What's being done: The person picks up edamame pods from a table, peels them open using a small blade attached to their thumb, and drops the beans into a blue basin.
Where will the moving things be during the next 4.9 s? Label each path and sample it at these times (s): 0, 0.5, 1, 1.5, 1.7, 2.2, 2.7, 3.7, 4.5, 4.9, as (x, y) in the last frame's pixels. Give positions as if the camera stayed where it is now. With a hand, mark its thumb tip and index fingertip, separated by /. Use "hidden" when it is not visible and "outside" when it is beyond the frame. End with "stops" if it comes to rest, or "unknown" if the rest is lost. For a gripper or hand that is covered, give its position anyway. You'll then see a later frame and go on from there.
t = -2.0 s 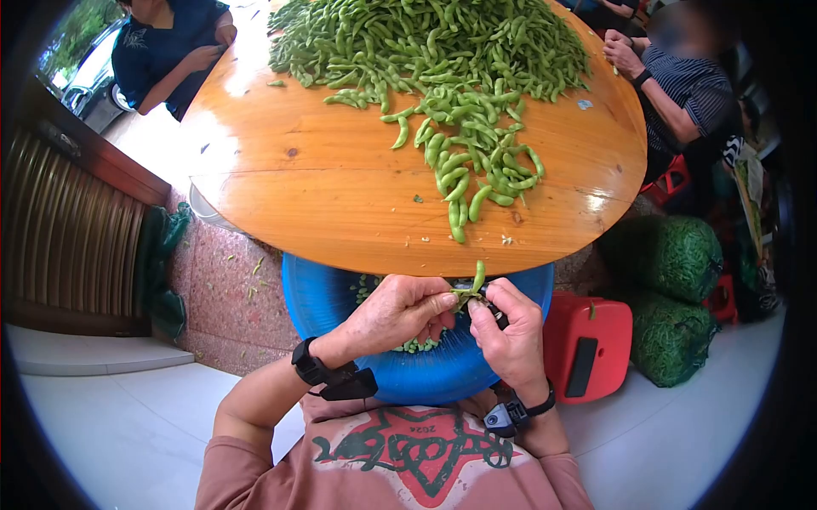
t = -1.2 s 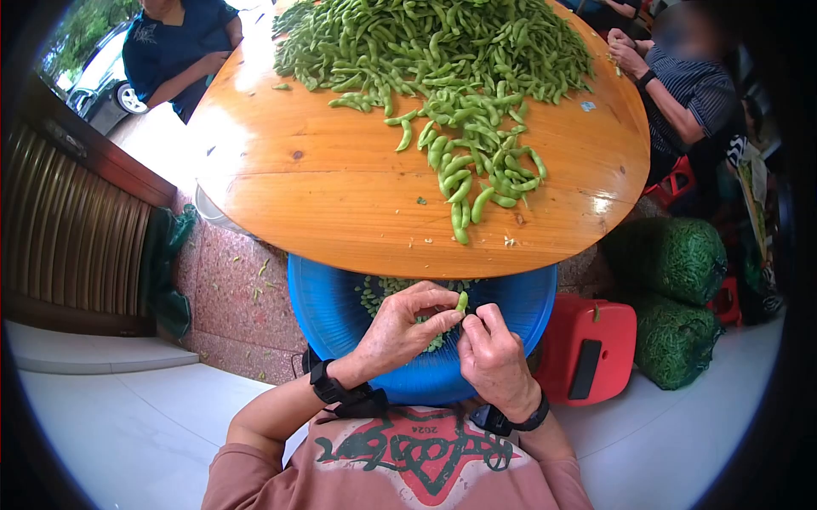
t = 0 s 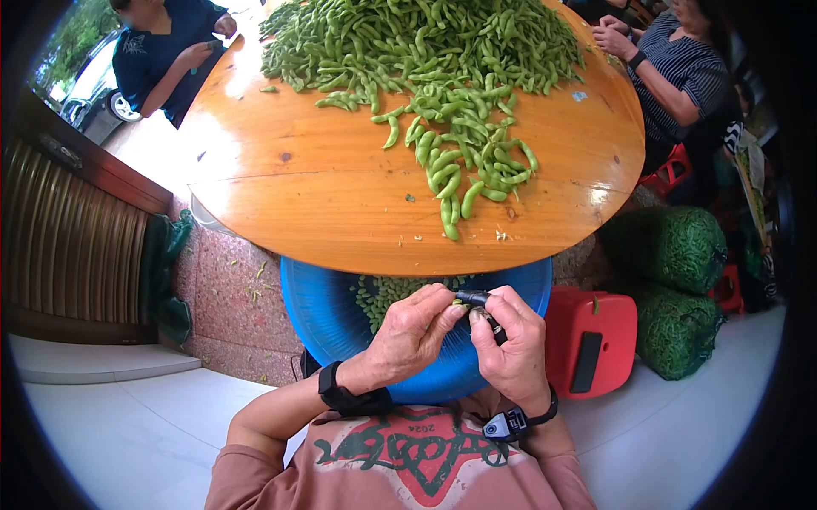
green edamame pod: (460, 303) (456, 313) (447, 310) (494, 308) (577, 303) hidden hidden hidden hidden hidden
green edamame pod: (448, 221) (448, 221) (448, 221) (448, 221) (448, 221) (456, 239) (463, 287) (449, 299) (450, 300) (449, 306)
left hand: (459, 313)/(452, 310) (446, 306)/(460, 314) (442, 307)/(457, 305) (424, 331)/(436, 313) (436, 289)/(450, 275) (439, 245)/(445, 230) (454, 301)/(442, 301) (446, 305)/(451, 298) (437, 297)/(451, 305) (436, 321)/(453, 313)
right hand: (476, 318)/(478, 311) (465, 324)/(467, 316) (461, 321)/(463, 314) (531, 318)/(530, 318) (602, 317)/(604, 304) (509, 300)/(508, 299) (473, 300)/(469, 306) (463, 311)/(465, 304) (464, 307)/(460, 314) (467, 316)/(472, 315)

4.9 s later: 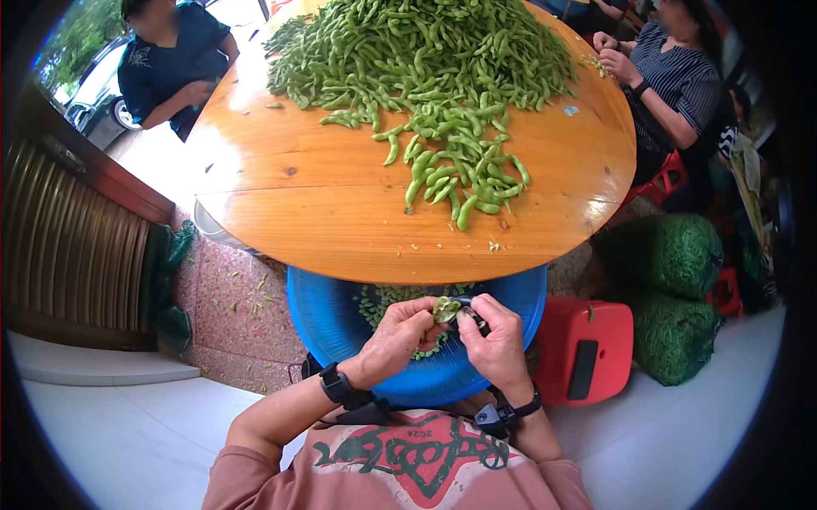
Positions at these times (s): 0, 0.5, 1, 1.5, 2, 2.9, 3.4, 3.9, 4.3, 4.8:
green edamame pod: (465, 212) (464, 200) (459, 258) (462, 288) (457, 301) (438, 296) (552, 315) hidden hidden hidden
green edamame pod: hidden hidden (457, 198) (457, 198) (457, 198) (457, 198) (457, 198) (479, 253) (462, 283) (464, 319)
left hand: (433, 322)/(450, 315) (463, 226)/(457, 207) (444, 268)/(448, 266) (442, 297)/(446, 300) (454, 317)/(444, 309) (426, 301)/(437, 293) (445, 244)/(442, 241) (469, 271)/(465, 264) (445, 295)/(441, 293) (447, 322)/(450, 310)
right hand: (463, 317)/(468, 316) (582, 320)/(584, 302) (483, 273)/(469, 257) (472, 297)/(466, 300) (467, 306)/(463, 308) (452, 306)/(454, 299) (570, 327)/(569, 317) (508, 282)/(498, 270) (474, 291)/(465, 292) (477, 316)/(466, 322)

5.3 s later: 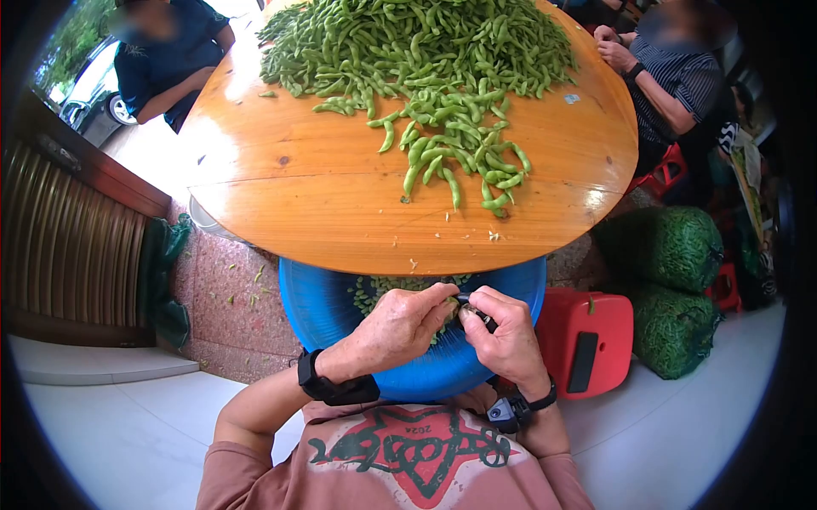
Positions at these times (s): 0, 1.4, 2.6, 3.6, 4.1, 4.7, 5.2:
green edamame pod: (456, 303) (493, 306) hidden hidden hidden hidden hidden
green edamame pod: (454, 189) (454, 189) (461, 277) (452, 310) (454, 290) (471, 298) (471, 298)
left hand: (448, 310)/(454, 290) (432, 332)/(440, 331) (445, 292)/(438, 288) (452, 313)/(453, 304) (466, 316)/(469, 299) (470, 305)/(479, 307) (470, 307)/(476, 312)
right hand: (464, 317)/(464, 310) (510, 314)/(508, 321) (468, 294)/(461, 292) (467, 326)/(467, 322) (466, 309)/(466, 301) (486, 304)/(485, 309) (481, 308)/(480, 312)

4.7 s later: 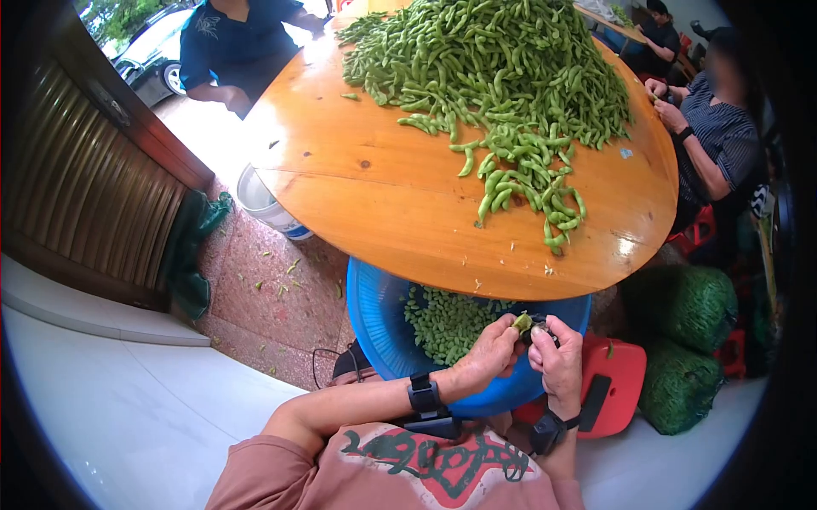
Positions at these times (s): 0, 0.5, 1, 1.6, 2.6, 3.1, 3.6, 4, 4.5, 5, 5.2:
green edamame pod: (522, 323) (518, 324) (519, 316) (518, 318) (517, 317) (518, 318) (523, 330) (531, 329) (527, 329) (530, 331) (536, 332)
left hand: (518, 330)/(526, 332) (515, 331)/(519, 337) (523, 336)/(524, 345) (525, 340)/(519, 349) (523, 340)/(519, 348) (524, 337)/(519, 349) (502, 350)/(505, 343) (489, 362)/(496, 358) (491, 370)/(495, 364) (492, 368)/(489, 362) (493, 358)/(489, 353)
right hand: (533, 330)/(532, 334) (525, 334)/(523, 338) (522, 324)/(534, 326) (517, 324)/(530, 329) (517, 325)/(529, 331) (517, 326)/(528, 330) (526, 325)/(532, 338) (539, 321)/(540, 338) (535, 320)/(538, 340) (538, 321)/(540, 342) (545, 324)/(545, 341)

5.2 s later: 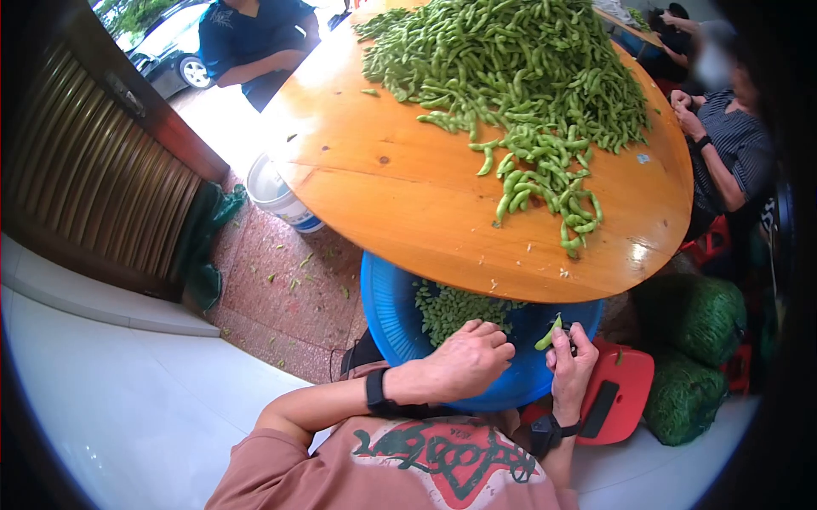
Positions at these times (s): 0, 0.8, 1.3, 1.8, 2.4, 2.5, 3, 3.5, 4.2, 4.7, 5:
green edamame pod: (503, 207) (487, 172) (535, 294) (535, 306) (528, 327) (523, 327) (512, 339) hidden hidden hidden (529, 348)
left hand: (505, 360)/(502, 355) (489, 208)/(483, 197) (519, 306)/(521, 316) (513, 315)/(516, 310) (525, 327)/(524, 326) (528, 339)/(519, 316) (516, 344)/(521, 325) (513, 344)/(519, 325) (510, 342)/(517, 323) (514, 340)/(520, 321) (523, 345)/(527, 336)
right hand: (558, 327)/(557, 345) (617, 346)/(622, 348) (544, 311)/(534, 308) (545, 318)/(537, 317) (538, 335)/(533, 329) (530, 337)/(531, 327) (531, 344)/(526, 346) (526, 342)/(522, 346) (524, 341)/(521, 348) (527, 341)/(525, 346) (559, 338)/(553, 341)

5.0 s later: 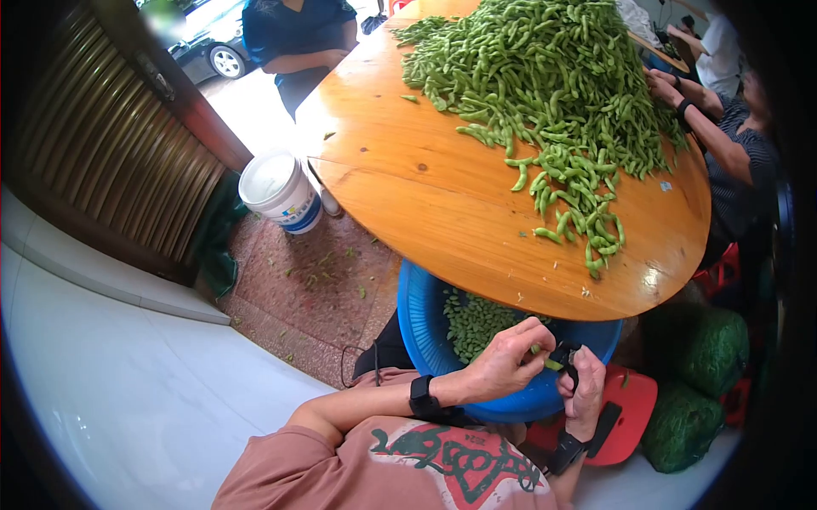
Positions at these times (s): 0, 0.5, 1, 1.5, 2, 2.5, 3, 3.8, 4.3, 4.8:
green edamame pod: (546, 361) (552, 358) (548, 346) (544, 346) (537, 347) (534, 340) (538, 337) (610, 366) hidden hidden
green edamame pod: (548, 233) (548, 233) (548, 233) (548, 233) (548, 233) (548, 233) (548, 233) (548, 233) (566, 271) (553, 331)
left hand: (543, 357)/(547, 349) (541, 363)/(540, 361) (539, 350)/(539, 344) (545, 356)/(539, 357) (539, 338)/(529, 354) (536, 334)/(532, 342) (529, 339)/(537, 342) (542, 349)/(545, 343) (557, 273)/(558, 266) (542, 336)/(540, 332)
right hand: (575, 354)/(568, 357) (577, 339)/(572, 340) (556, 354)/(554, 354) (553, 352)/(549, 352) (549, 335)/(547, 339) (545, 336)/(550, 327) (552, 332)/(557, 323) (635, 363)/(633, 360) (589, 344)/(585, 341) (563, 343)/(557, 344)

